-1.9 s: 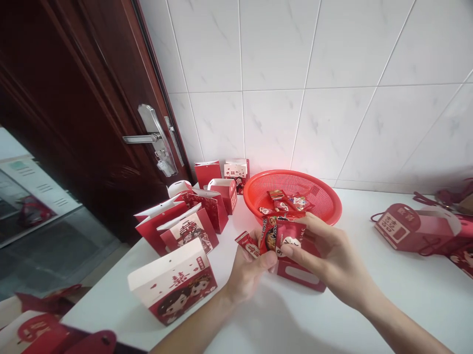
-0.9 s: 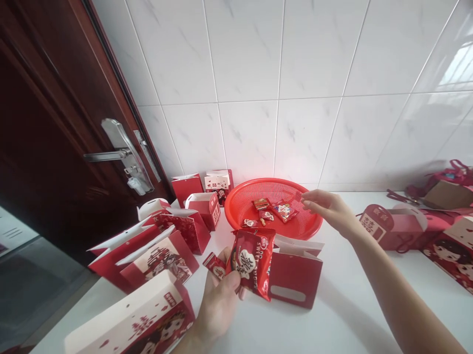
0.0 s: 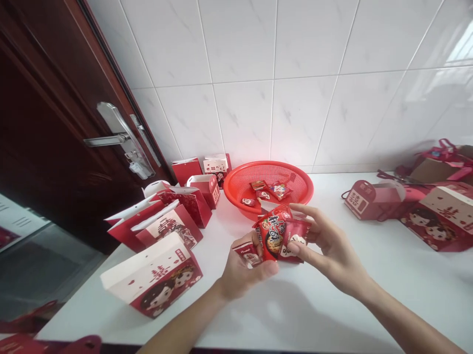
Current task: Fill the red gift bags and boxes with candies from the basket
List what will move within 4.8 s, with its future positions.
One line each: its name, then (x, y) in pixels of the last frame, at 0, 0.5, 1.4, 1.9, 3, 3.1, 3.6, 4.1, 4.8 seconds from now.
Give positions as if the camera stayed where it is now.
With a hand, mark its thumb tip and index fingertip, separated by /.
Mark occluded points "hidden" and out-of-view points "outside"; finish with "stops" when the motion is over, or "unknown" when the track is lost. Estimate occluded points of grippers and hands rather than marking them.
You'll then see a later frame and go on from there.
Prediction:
large red snack packet: (273, 233) (284, 267) (281, 273) (267, 267) (274, 269) (273, 270) (274, 268) (275, 272) (276, 272)
pink candy packet with heart label: (294, 239) (304, 268) (303, 271) (300, 268) (305, 270) (303, 270) (301, 266) (303, 266) (308, 280)
small red and white candy packet: (248, 253) (263, 279) (265, 292) (250, 288) (255, 290) (254, 287) (252, 285) (250, 286) (249, 282)
left hand: (277, 261)/(262, 258) (259, 255)/(269, 268) (270, 270)/(264, 292) (252, 268)/(251, 284) (258, 272)/(255, 284) (257, 271)/(255, 282) (251, 267)/(256, 269) (266, 276)/(265, 273) (263, 268)/(267, 263)
right hand: (288, 241)/(286, 207) (296, 267)/(286, 253) (295, 274)/(284, 259) (293, 266)/(292, 263) (294, 282)/(294, 268) (294, 282)/(290, 267) (292, 280)/(290, 264) (296, 271)/(291, 265) (300, 255)/(285, 258)

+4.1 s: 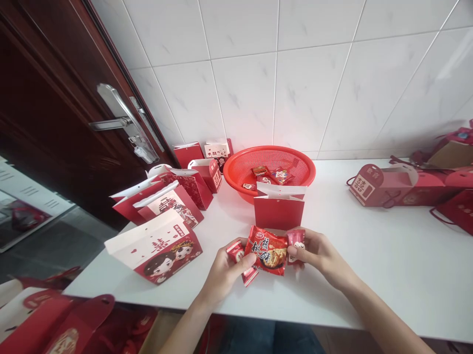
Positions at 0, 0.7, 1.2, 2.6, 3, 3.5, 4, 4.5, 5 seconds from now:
red gift bag with window: (279, 209) (279, 209) (279, 209) (285, 220) (286, 223) (284, 221) (285, 219) stops
large red snack packet: (268, 251) (268, 250) (291, 196) (285, 182) (290, 188) (284, 196) (286, 197) hidden hidden
pink candy packet with heart label: (296, 246) (299, 258) (324, 210) (310, 170) (317, 181) (310, 185) (320, 180) (309, 175) (299, 173)
small red and white candy packet: (242, 262) (241, 257) (236, 224) (261, 198) (262, 196) (260, 196) (261, 196) stops
left hand: (259, 253)/(259, 251) (254, 245)/(260, 242) (251, 197)/(260, 205) (285, 214)/(280, 190) (272, 205)/(280, 197) (263, 205)/(284, 189) (263, 204)/(286, 184) (266, 205)/(279, 192) (268, 203)/(280, 192)
right hand: (287, 249)/(285, 245) (293, 235)/(279, 239) (307, 199)/(296, 193) (296, 188)/(289, 178) (302, 194)/(306, 192) (297, 198)/(305, 196) (305, 185)/(300, 184) (297, 180)/(289, 176) (287, 174)/(280, 170)

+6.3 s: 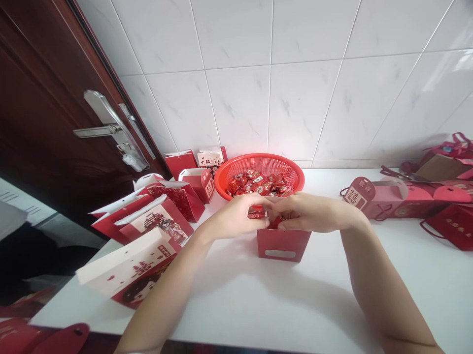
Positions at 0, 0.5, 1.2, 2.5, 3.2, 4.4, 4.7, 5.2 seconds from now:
red gift bag with window: (283, 239) (282, 240) (283, 237) (281, 233) (274, 233) (277, 247) (280, 241) (293, 242)
small red and white candy packet: (256, 211) (256, 210) (257, 209) (286, 187) (292, 175) (290, 188) (290, 192) (339, 216)
left hand: (268, 222)/(280, 214) (271, 220)/(277, 209) (270, 221)/(277, 212) (267, 212)/(271, 207) (259, 199)/(261, 200) (266, 212)/(275, 212) (266, 218)/(278, 208) (266, 235)/(297, 214)

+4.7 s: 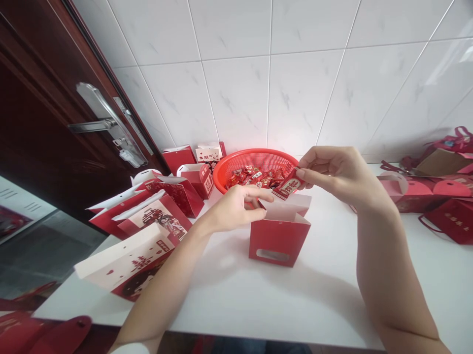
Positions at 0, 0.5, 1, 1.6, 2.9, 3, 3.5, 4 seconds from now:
red gift bag with window: (279, 235) (292, 236) (288, 242) (266, 225) (249, 200) (250, 201) (267, 226) (278, 246)
small red and white candy packet: (289, 186) (339, 209) (296, 219) hidden hidden hidden hidden hidden
left hand: (265, 213)/(277, 203) (264, 229)/(296, 208) (270, 213)/(278, 195) (260, 196)/(263, 182) (229, 158)/(234, 156) (231, 165)/(235, 161) (245, 187)/(244, 180) (262, 214)/(260, 204)
right hand: (294, 172)/(298, 177) (364, 187)/(370, 188) (309, 205)/(302, 216) (284, 201)/(273, 214) (265, 161)/(267, 166) (265, 162)/(267, 167) (276, 182)/(275, 180) (287, 203)/(285, 208)

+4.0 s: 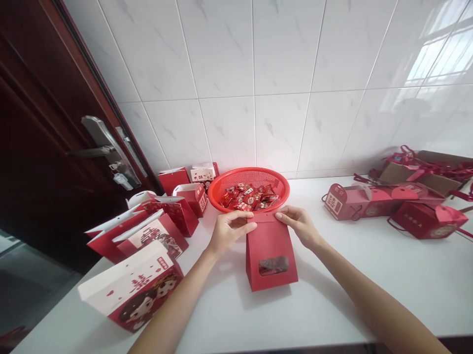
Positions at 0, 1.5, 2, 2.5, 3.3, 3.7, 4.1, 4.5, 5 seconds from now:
red gift bag with window: (271, 251) hidden hidden hidden (368, 211) stops
cartoon couple gift bag: (135, 289) (135, 289) (139, 289) (181, 232) (263, 240) (266, 230) (266, 241) (265, 251) (262, 251)
left hand: (256, 225)/(253, 217) (277, 244)/(255, 255) unknown

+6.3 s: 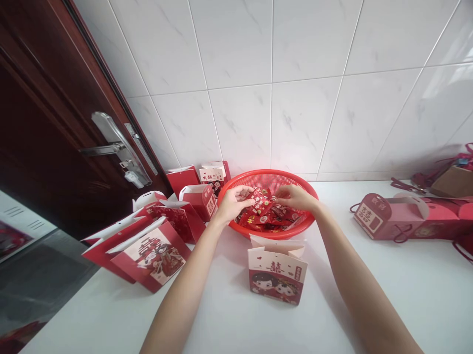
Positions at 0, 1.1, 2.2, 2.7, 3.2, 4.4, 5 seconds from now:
red patterned candy packet: hidden hidden hidden hidden (272, 192) (266, 191) (263, 188)
left hand: (257, 202)/(254, 193) (254, 235)/(257, 228) (247, 206)/(250, 197) (238, 220)/(236, 219) (247, 213)/(253, 206) (262, 193)/(257, 188) (264, 190)/(260, 188)
right hand: (275, 203)/(275, 202) (274, 190)/(276, 187) (271, 192)/(276, 196) (276, 186)/(279, 192) (276, 185)/(279, 190) (268, 180)/(267, 183) (263, 186)/(260, 186)

